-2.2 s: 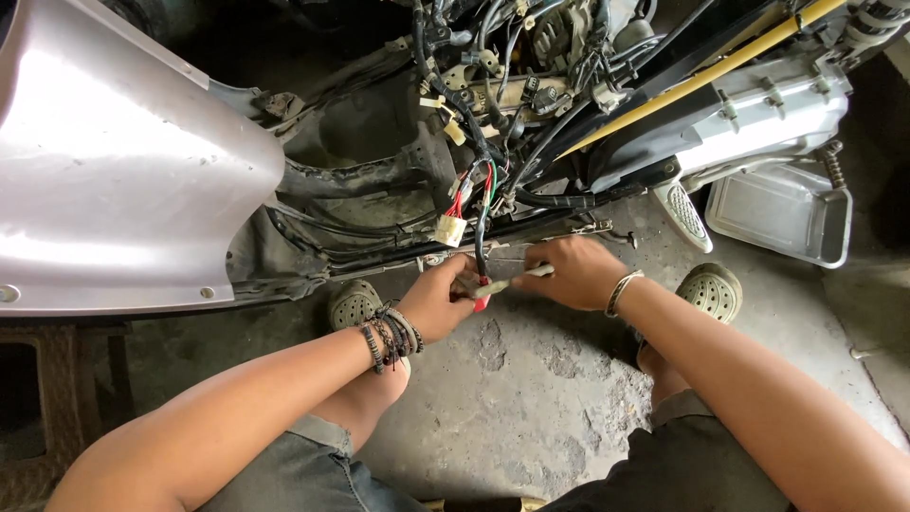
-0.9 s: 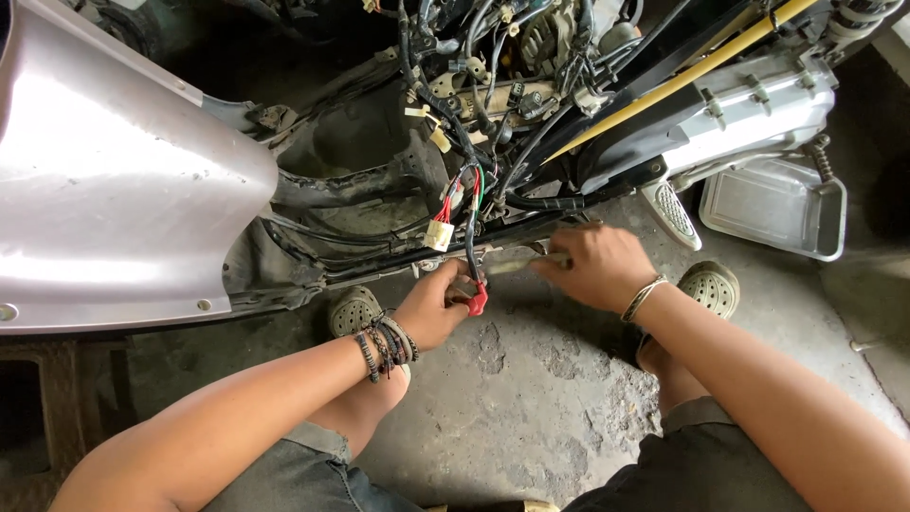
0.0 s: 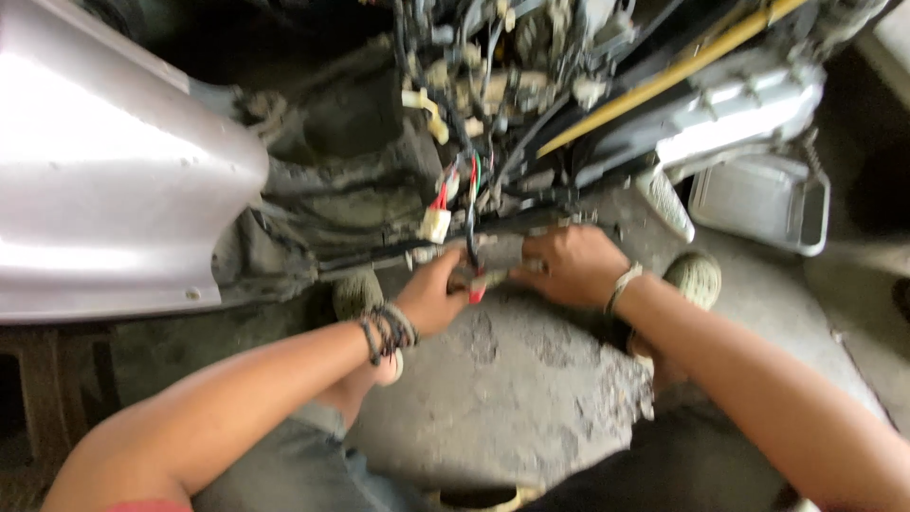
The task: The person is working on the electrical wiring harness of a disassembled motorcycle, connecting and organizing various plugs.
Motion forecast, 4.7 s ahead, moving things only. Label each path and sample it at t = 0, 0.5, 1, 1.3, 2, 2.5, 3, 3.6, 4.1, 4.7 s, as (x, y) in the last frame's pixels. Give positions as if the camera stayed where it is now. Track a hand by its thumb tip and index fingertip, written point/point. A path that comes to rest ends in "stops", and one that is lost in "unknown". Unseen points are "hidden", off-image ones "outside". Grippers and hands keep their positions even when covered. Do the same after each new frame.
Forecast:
cream toothbrush: (509, 273) (511, 262) (527, 252) (504, 262) (497, 267) (515, 262) (556, 281) (655, 180) (633, 186) (638, 185)
left hand: (470, 290)/(479, 263) (471, 287)/(471, 266) (470, 289)/(472, 269) (468, 289)/(472, 272) (470, 287)/(470, 269) (465, 286)/(467, 271) (480, 321)/(461, 274) (518, 323)/(513, 281) (549, 294)/(554, 249) (558, 251)/(563, 203)
right hand: (518, 272)/(539, 266) (521, 267)/(546, 260) (534, 252)/(558, 243) (514, 262)/(538, 260) (505, 270)/(526, 265) (516, 264)/(537, 264) (567, 280)/(579, 289) (668, 202)/(669, 187) (664, 202)/(655, 185) (661, 204)/(659, 182)

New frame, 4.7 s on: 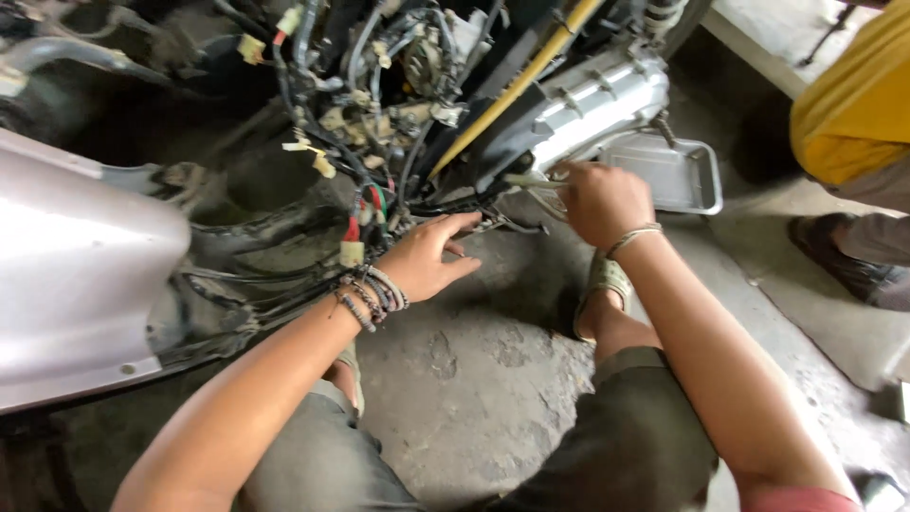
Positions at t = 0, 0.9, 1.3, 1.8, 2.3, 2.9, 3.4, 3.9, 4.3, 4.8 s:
cream toothbrush: (546, 182) (416, 202) (398, 212) (390, 212) (358, 207) (374, 211) (403, 210) (412, 210) (434, 226) (481, 203)
pair of small cream connectors: (314, 156) (314, 156) (324, 231) (310, 233) (309, 236) (298, 246) hidden hidden hidden hidden
left hand: (477, 258)/(476, 213) (341, 217)/(299, 168) (362, 219)/(343, 237) (326, 232)/(336, 223) (325, 236)/(330, 228) (325, 241)/(328, 236) (326, 229)/(338, 201) (361, 210)/(345, 206) (350, 214)/(339, 219) (354, 217)/(334, 190)
right hand: (569, 195)/(565, 175) (451, 228)/(424, 196) (432, 233)/(405, 204) (422, 243)/(391, 206) (390, 226)/(359, 201) (402, 230)/(369, 208) (431, 231)/(400, 206) (436, 234)/(414, 210) (465, 240)/(441, 223) (524, 208)/(505, 197)

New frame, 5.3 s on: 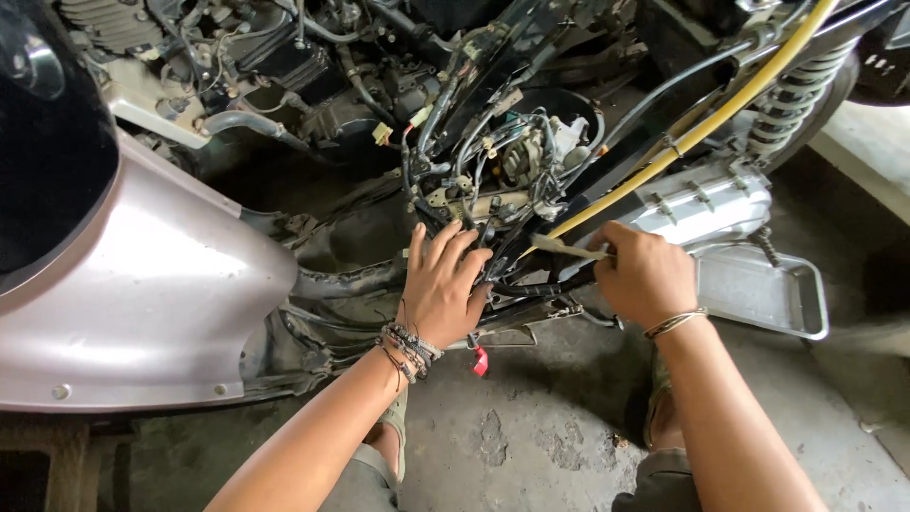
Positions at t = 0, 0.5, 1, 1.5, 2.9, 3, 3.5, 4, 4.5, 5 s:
cream toothbrush: (574, 250) (557, 257) (556, 270) (558, 284) (515, 267) (516, 268) (523, 296) (508, 320) (534, 308) (514, 300)
metal latch bracket on cable: hidden hidden hidden hidden (516, 330) (509, 329) (466, 315) (471, 325) stops
left hand: (489, 281)/(488, 255) (477, 259)/(498, 234) (496, 268)/(505, 228) (483, 280)/(490, 250) (513, 332)/(507, 314) (522, 347)/(525, 336) (494, 333)/(485, 335) (496, 338)/(487, 338) stops
right hand: (608, 264)/(601, 254) (594, 265)/(581, 254) (596, 273)/(583, 265) (592, 285)/(583, 278) (508, 288)/(508, 293) (508, 286)/(505, 293) (522, 293)/(536, 309) (515, 324)/(537, 332) (527, 308)/(574, 328) (507, 300)/(536, 322)

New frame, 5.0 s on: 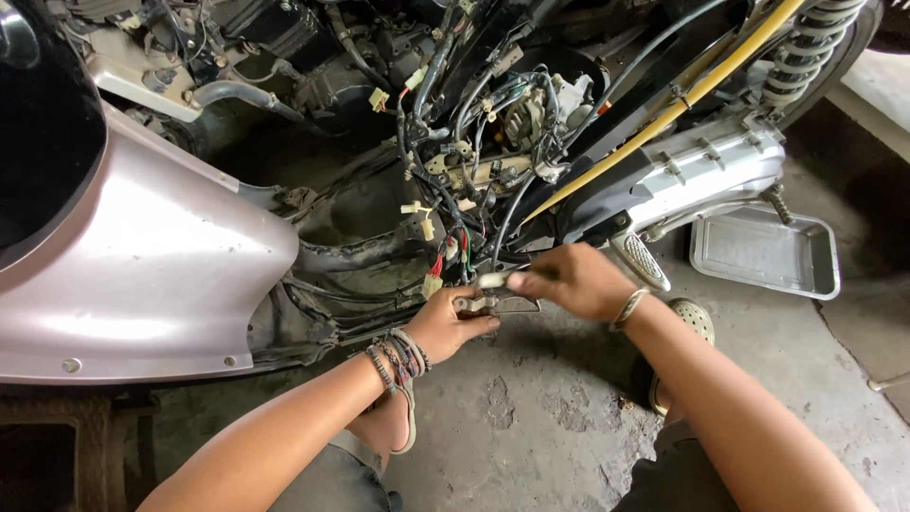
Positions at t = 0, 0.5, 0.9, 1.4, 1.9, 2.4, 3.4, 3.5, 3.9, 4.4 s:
cream toothbrush: (516, 279) (528, 278) (532, 275) (515, 282) (545, 275) (521, 284) (512, 285) (510, 287) (528, 285) (517, 291)
left hand: (497, 319)/(493, 314) (489, 317)/(489, 312) (490, 315)/(490, 314) (493, 314)/(487, 303) (478, 317)/(465, 319) (481, 308)/(469, 314) (480, 311)/(468, 315) (484, 312)/(471, 316) (483, 313)/(472, 315) (492, 313)/(478, 313)
right hand: (510, 279)/(539, 301) (523, 283)/(558, 295) (526, 277)/(566, 300) (509, 284)/(537, 308) (545, 270)/(584, 307) (520, 281)/(548, 318) (508, 282)/(533, 309) (508, 287)/(534, 306) (526, 286)/(557, 299) (515, 289)/(544, 304)

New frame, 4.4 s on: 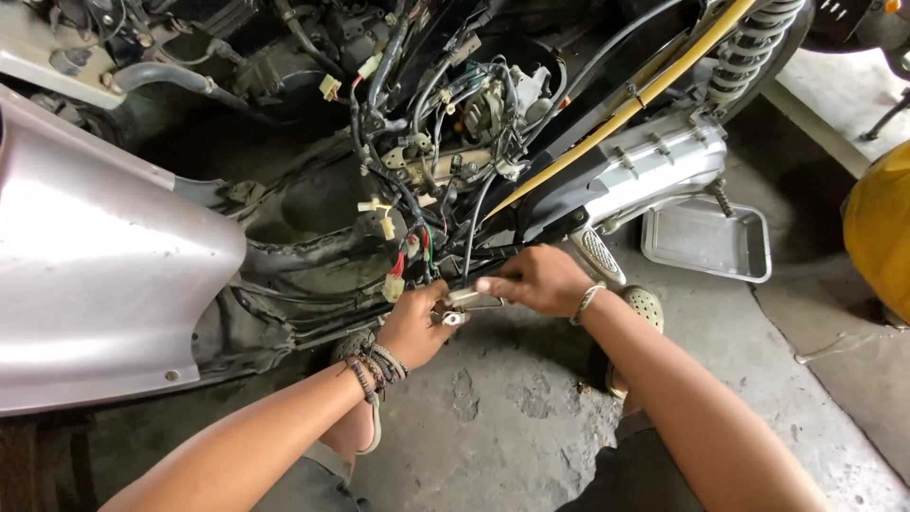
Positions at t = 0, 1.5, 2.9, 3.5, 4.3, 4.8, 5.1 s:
cream toothbrush: (483, 290) (488, 283) (491, 257) (477, 299) (477, 302) (495, 295) (492, 297)
metal latch bracket on cable: (451, 313) (435, 301) (452, 308) (453, 307) (458, 309) (449, 305) (451, 306)
right hand: (481, 289)/(511, 302) (478, 282)/(505, 301) (520, 289)/(479, 240) (528, 325)/(471, 292) (528, 319)/(472, 290) (518, 299)/(514, 288) (504, 290)/(513, 279)

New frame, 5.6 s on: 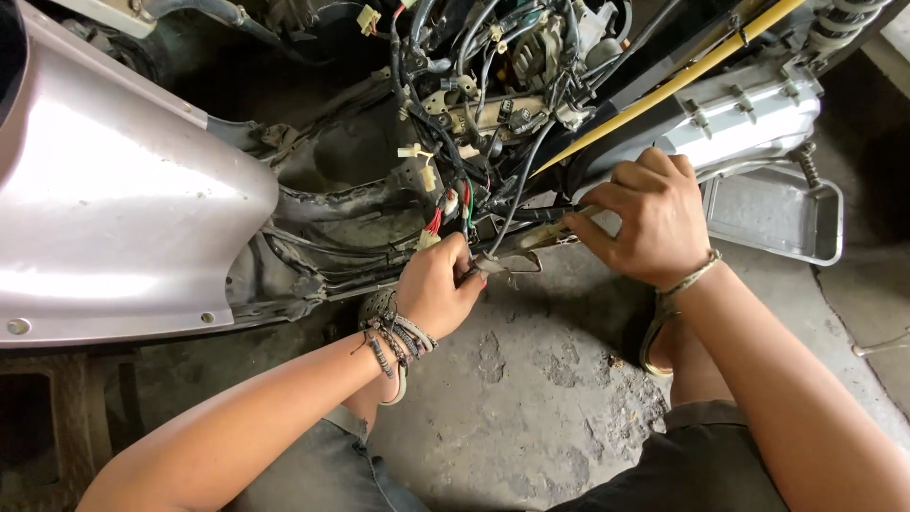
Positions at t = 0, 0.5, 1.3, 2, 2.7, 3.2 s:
cream toothbrush: (560, 226) (525, 265) (520, 257) (516, 245) (510, 239) (524, 247)
right hand: (573, 212)/(592, 207) (522, 257)/(548, 243) (523, 246)/(539, 240) (521, 232)/(543, 233) (521, 234)/(556, 258) (538, 240)/(578, 268)

